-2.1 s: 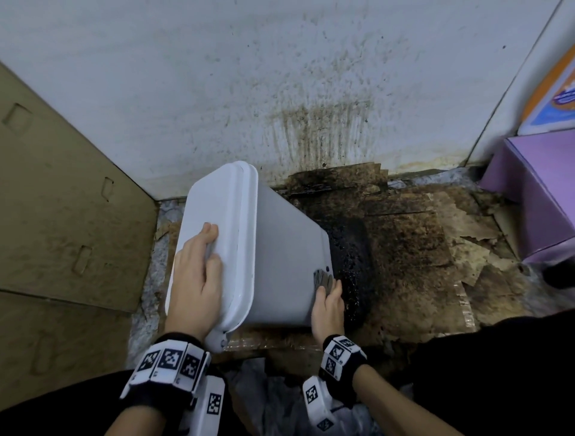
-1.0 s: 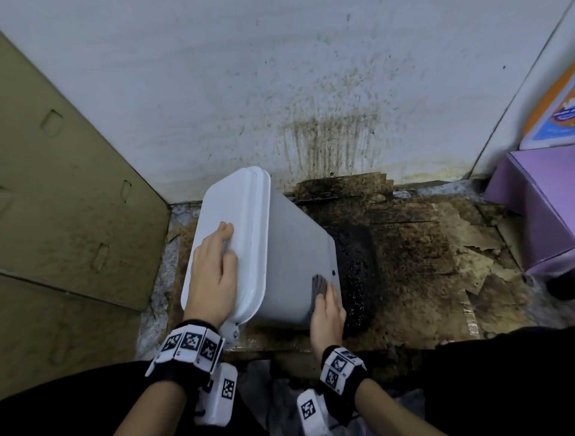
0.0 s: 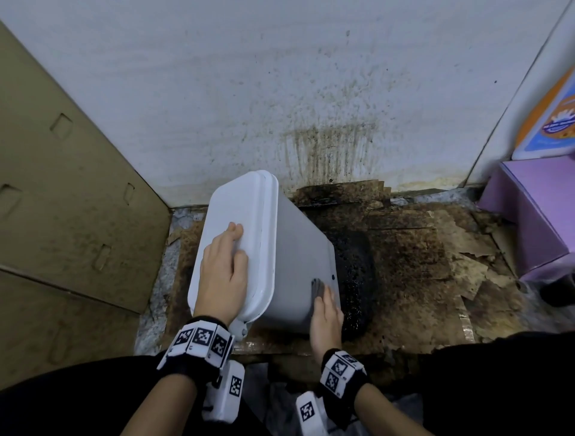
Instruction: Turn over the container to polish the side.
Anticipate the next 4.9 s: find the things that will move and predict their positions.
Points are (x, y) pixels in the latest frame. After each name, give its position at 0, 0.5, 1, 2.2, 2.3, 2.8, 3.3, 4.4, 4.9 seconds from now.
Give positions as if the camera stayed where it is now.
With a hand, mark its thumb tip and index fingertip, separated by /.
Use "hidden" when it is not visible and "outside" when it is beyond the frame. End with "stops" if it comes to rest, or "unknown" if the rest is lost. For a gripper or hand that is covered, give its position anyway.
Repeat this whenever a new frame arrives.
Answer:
grey pedal bin with white lid: (261, 254) (261, 252) (259, 250) (259, 257) (259, 258) (262, 258) (269, 252) (311, 253) (325, 259)
folded dark grey sandpaper: (317, 289) (284, 241) (304, 221) (285, 278) (286, 278) (284, 267) (295, 246) (359, 239) (370, 270)
left hand: (238, 251)/(242, 226) (239, 251)/(242, 226) (238, 251)/(242, 227) (239, 251)/(244, 226) (240, 251)/(244, 226) (246, 251)/(249, 226) (266, 249)/(263, 222) (291, 249)/(274, 257) (299, 245)/(288, 239)
right hand: (318, 297)/(324, 281) (288, 248)/(294, 228) (305, 227)/(311, 213) (288, 292)/(292, 264) (290, 289)/(294, 264) (291, 274)/(292, 252) (301, 254)/(304, 234) (362, 246)/(366, 226) (366, 276)/(385, 258)

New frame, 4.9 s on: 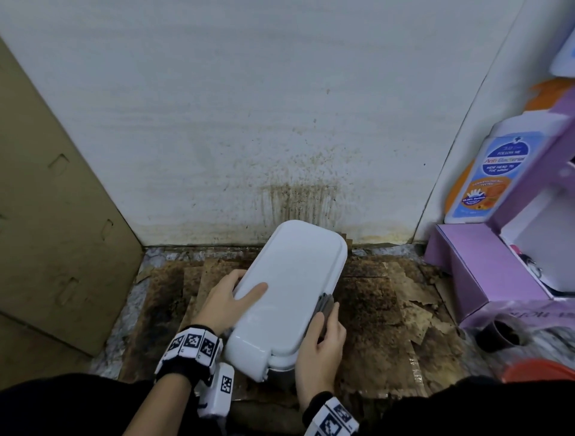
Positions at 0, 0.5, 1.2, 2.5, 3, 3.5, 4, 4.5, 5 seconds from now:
grey pedal bin with white lid: (287, 295) (284, 296) (283, 298) (281, 298) (289, 298) (275, 297) (237, 296) (240, 295) (228, 295)
folded dark grey sandpaper: (324, 306) (334, 267) (340, 239) (350, 255) (366, 280) (347, 274) (299, 272) (266, 274) (292, 308)
left hand: (266, 281)/(257, 277) (249, 292)/(234, 287) (250, 306)/(226, 294) (228, 289)/(208, 298) (237, 267)/(215, 264) (264, 265)/(246, 242) (264, 254)/(254, 229) (243, 251)/(236, 227) (222, 254)/(219, 230)
right hand: (320, 310)/(337, 296) (331, 268)/(347, 261) (343, 238)/(346, 234) (358, 257)/(360, 252) (371, 286)/(374, 276) (353, 274)/(356, 263) (312, 263)/(305, 257) (264, 286)/(276, 259) (295, 315)/(302, 298)

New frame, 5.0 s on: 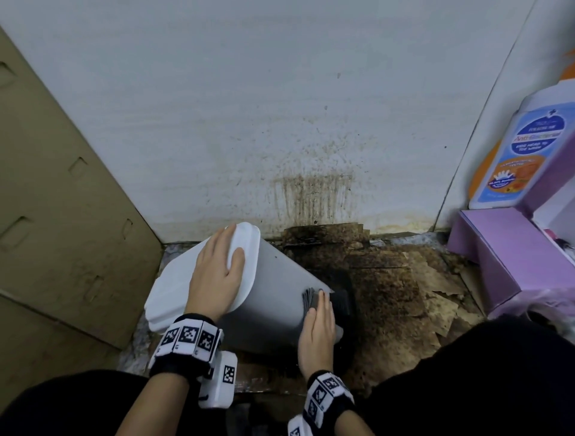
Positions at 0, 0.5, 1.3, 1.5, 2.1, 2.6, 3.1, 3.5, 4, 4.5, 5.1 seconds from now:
folded dark grey sandpaper: (310, 301) (273, 279) (282, 254) (295, 263) (282, 250) (317, 275) (281, 259) (316, 279) (283, 267) (322, 305) (282, 289)
left hand: (236, 248)/(232, 224) (243, 250)/(238, 224) (257, 253)/(252, 225) (254, 253)/(250, 225) (255, 255)/(251, 228) (252, 256)/(250, 229) (255, 254)/(251, 227) (264, 253)/(260, 226) (257, 248)/(253, 221) (250, 249)/(248, 223) (250, 249)/(247, 223)
right hand: (313, 309)/(320, 291) (278, 293)/(281, 265) (283, 263)/(287, 241) (300, 271)/(302, 251) (289, 252)/(287, 235) (321, 274)/(318, 266) (285, 251)/(279, 235) (321, 279)/(318, 264) (286, 277)/(289, 253) (325, 316)/(328, 297) (288, 304)/(291, 273)

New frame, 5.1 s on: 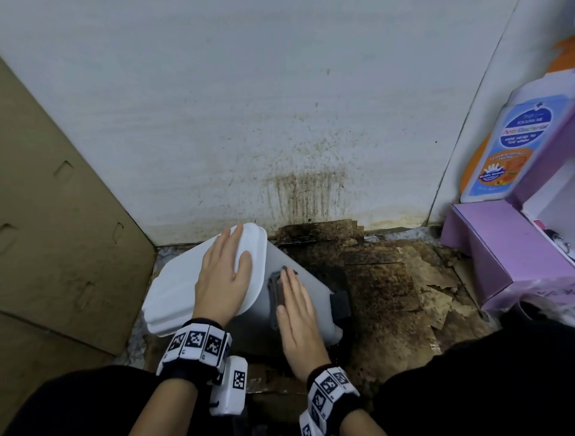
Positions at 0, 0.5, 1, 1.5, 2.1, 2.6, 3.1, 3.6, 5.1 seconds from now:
grey pedal bin with white lid: (243, 290) (248, 290) (243, 288) (239, 288) (238, 290) (239, 291) (252, 289) (253, 291) (299, 294)
folded dark grey sandpaper: (277, 289) (288, 281) (298, 259) (289, 254) (294, 244) (272, 225) (280, 257) (297, 264) (371, 295)
left hand: (243, 251)/(239, 224) (252, 252)/(245, 225) (256, 252)/(250, 226) (251, 253)/(245, 225) (255, 255)/(239, 228) (262, 255)/(255, 230) (266, 257)/(259, 233) (261, 241)/(266, 226) (243, 256)/(230, 264)
right hand: (284, 304)/(286, 273) (292, 289)/(295, 265) (304, 265)/(301, 248) (293, 254)/(290, 241) (296, 240)/(294, 229) (277, 223)/(267, 222) (278, 262)/(288, 235) (296, 267)/(305, 241) (370, 296)/(384, 285)

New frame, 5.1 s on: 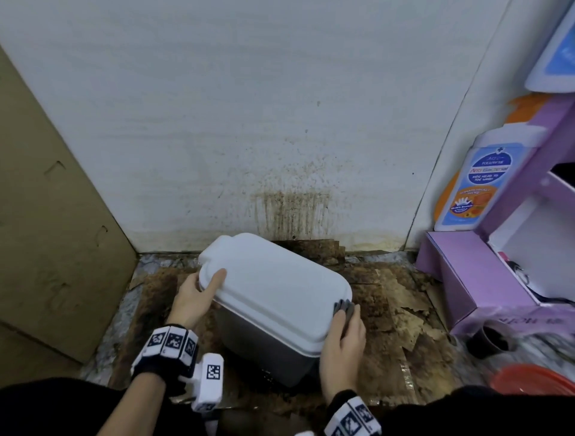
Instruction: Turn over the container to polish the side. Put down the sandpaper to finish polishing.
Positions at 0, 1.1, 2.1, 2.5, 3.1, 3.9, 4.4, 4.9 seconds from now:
folded dark grey sandpaper: (343, 310) (336, 285) (323, 292) (325, 308) (334, 306) (267, 305) (277, 310) (276, 312)
left hand: (225, 265)/(212, 273) (263, 304)/(252, 299) (264, 307)/(242, 308) (264, 296)/(251, 292) (260, 296)/(250, 293) (234, 310)/(239, 302) (265, 305)/(256, 292) (263, 301)/(259, 295)
right hand: (341, 310)/(356, 301) (337, 286)/(339, 274) (320, 294)/(312, 293) (315, 302)/(321, 296) (336, 300)/(322, 303) (252, 312)/(277, 281) (281, 308)/(297, 285) (288, 306)/(296, 286)

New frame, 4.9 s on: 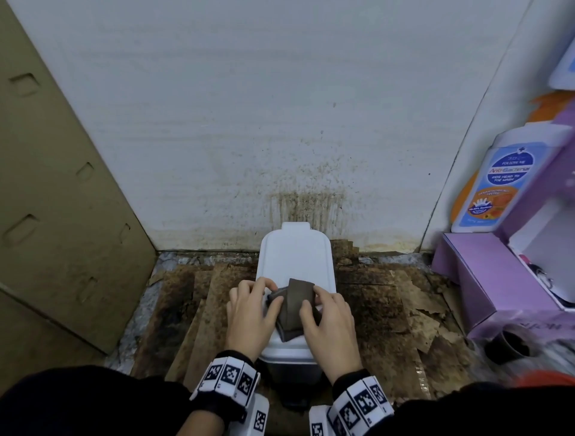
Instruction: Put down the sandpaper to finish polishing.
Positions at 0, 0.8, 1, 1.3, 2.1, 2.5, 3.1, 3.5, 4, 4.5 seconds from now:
folded dark grey sandpaper: (293, 307) (292, 307) (296, 305) (296, 304) (289, 302) (323, 287) outside outside (528, 391) (507, 397)
left hand: (280, 297)/(276, 291) (279, 295)/(280, 291) (287, 288)/(286, 293) (288, 288)/(284, 293) (277, 299)/(273, 296) (312, 264)/(304, 265) (564, 228)/(563, 241) outside (516, 384)/(503, 383) (503, 390)/(488, 390)
right hand: (304, 301)/(312, 283) (297, 310)/(306, 279) (298, 309)/(308, 278) (297, 307)/(310, 279) (290, 302)/(297, 304) (326, 281)/(326, 278) outside outside (542, 395)/(545, 405) (522, 402)/(525, 409)

